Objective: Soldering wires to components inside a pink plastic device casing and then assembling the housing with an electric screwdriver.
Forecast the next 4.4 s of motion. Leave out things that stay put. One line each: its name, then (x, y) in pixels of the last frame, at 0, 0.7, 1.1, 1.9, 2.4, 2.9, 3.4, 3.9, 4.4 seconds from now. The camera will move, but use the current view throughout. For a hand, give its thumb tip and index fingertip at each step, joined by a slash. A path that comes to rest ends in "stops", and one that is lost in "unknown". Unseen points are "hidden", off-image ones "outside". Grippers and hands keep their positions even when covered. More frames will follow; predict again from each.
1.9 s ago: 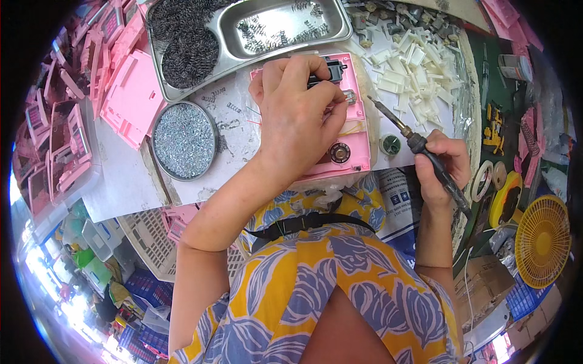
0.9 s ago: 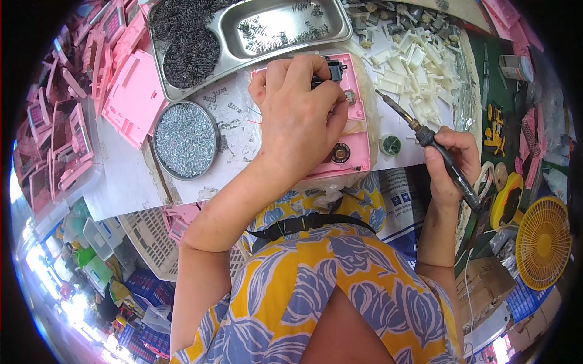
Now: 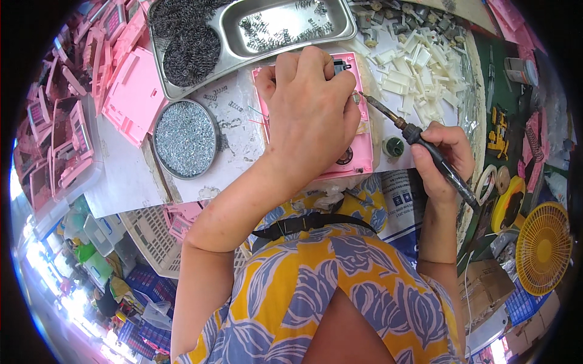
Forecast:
black soldering iron: (419, 142) (418, 148) (427, 146) (434, 145) (436, 145) (439, 136) (366, 66) (359, 77) (371, 87)
thin red wire: (257, 122) (257, 122) (257, 122) (257, 122) (269, 112) (284, 101) (316, 89) (317, 95) (317, 90)
left hand: (350, 100)/(343, 95) (348, 104)/(346, 93) (348, 102)/(347, 92) (348, 99)/(342, 94) (333, 118)/(321, 91) (277, 117)/(273, 106) (314, 101)/(314, 97) (312, 99)/(312, 98) (308, 98)/(299, 96)
right hand: (409, 149)/(424, 135) (408, 150)/(424, 139) (416, 150)/(434, 138) (422, 149)/(440, 137) (426, 150)/(444, 139) (431, 138)/(450, 125) (337, 86)/(345, 36) (329, 102)/(335, 51) (346, 115)/(356, 77)

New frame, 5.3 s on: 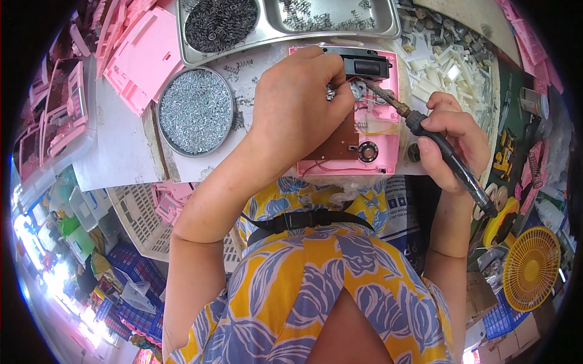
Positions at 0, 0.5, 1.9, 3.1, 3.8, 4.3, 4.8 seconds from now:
black soldering iron: (430, 134) (430, 135) (434, 121) (459, 140) (477, 166) (418, 112) (459, 175)
thin red wire: (347, 82) (348, 81) (347, 82) (346, 81) (323, 84) stops
thin yellow wires: (375, 133) (375, 133) (375, 133) (375, 133) (387, 127) (375, 126) (370, 141)
left hand: (341, 88)/(332, 85) (342, 89)/(333, 85) (343, 86)/(333, 83) (346, 85)/(334, 88) (377, 132)/(380, 125) (368, 134)/(365, 127) (364, 140)/(367, 135)
right hand: (418, 140)/(425, 121) (417, 140)/(426, 125) (421, 129)/(424, 108) (455, 149)/(462, 128) (476, 179)/(488, 162) (386, 129)/(408, 91) (446, 179)/(466, 161)

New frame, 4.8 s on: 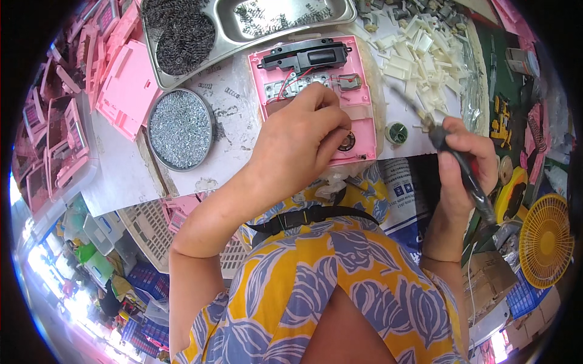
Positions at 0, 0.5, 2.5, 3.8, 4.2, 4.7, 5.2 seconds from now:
black soldering iron: (445, 148) (425, 168) (425, 170) (546, 195) (544, 159) stops
thin yellow wires: (350, 129) (346, 131) hidden hidden (328, 136) stops
left hand: (339, 129)/(341, 123) (335, 127)/(334, 121) (331, 144)/(336, 135) (331, 136)/(342, 127) (286, 116)/(290, 92) (333, 103)/(349, 80) (321, 102)/(336, 82)
right hand: (432, 155)/(449, 132) (411, 175)/(415, 155) (413, 179)/(417, 160) (550, 179)/(549, 181) (485, 174)/(480, 153) (345, 156)/(350, 131) (361, 89)/(373, 86)

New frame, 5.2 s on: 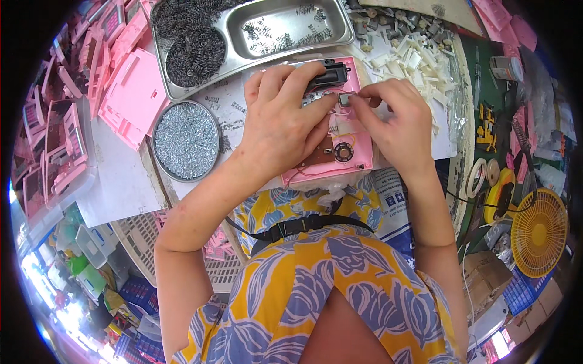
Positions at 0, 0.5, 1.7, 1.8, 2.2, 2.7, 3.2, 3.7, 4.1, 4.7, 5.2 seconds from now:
pink plastic back cover: hidden hidden hidden hidden hidden hidden (402, 57) (323, 115) (315, 119) stops
left hand: (321, 118)/(335, 100) (325, 123)/(336, 100) (308, 143)/(324, 107) (303, 145)/(322, 108) (296, 160)/(314, 116) (307, 176)/(326, 114) (339, 161)/(325, 69) (297, 149)/(265, 85) (290, 164)/(267, 125) (192, 136)/(186, 138) (254, 150)/(239, 158)
right hand: (356, 106)/(367, 102) (357, 97)/(366, 97) (436, 69)/(435, 67) (450, 53)/(449, 52) (479, 19)/(480, 18) unknown

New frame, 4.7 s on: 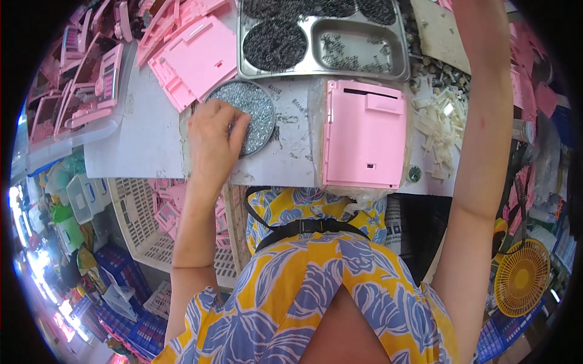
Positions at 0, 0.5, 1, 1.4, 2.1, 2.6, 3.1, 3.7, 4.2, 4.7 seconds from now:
gray electric screwdriver: hidden (465, 70) (481, 178) (488, 165) (481, 233) (470, 238) (493, 241) (496, 174) (508, 182) (499, 207)
left hand: (246, 114)/(239, 114) (306, 145)/(292, 147) (352, 168)/(350, 164) (256, 117)/(250, 111) (251, 102)/(243, 102) (345, 172)/(351, 163) (379, 194)/(390, 183) (377, 161)/(373, 157) (379, 161)/(383, 155) (379, 169)/(381, 163)

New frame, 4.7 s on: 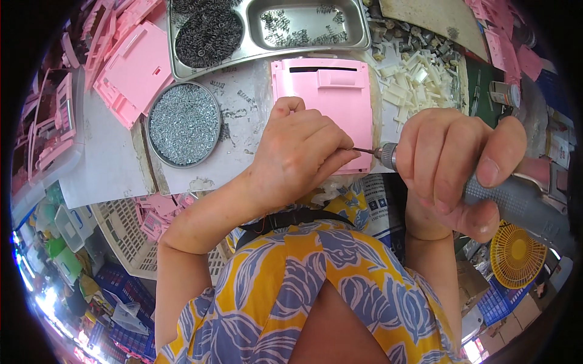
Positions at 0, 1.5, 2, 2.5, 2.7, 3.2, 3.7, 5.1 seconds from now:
gray electric screwdriver: (492, 189) (471, 62) (477, 118) outside outside (311, 63) (297, 117) (353, 229)
left hand: (344, 155)/(344, 149) (339, 131)/(320, 131) (327, 125)/(333, 115) (201, 126)/(194, 121) (190, 116)/(184, 119) (254, 131)/(248, 123) (259, 130)/(249, 118) (290, 188)/(280, 186)
right hand: (487, 252)/(490, 174) (411, 47)/(410, 32) (488, 169)/(473, 94) (298, 12)/outside (271, 25)/(289, 21) (348, 84)/(293, 4) (263, 149)/(280, 73) (294, 240)/(304, 190)

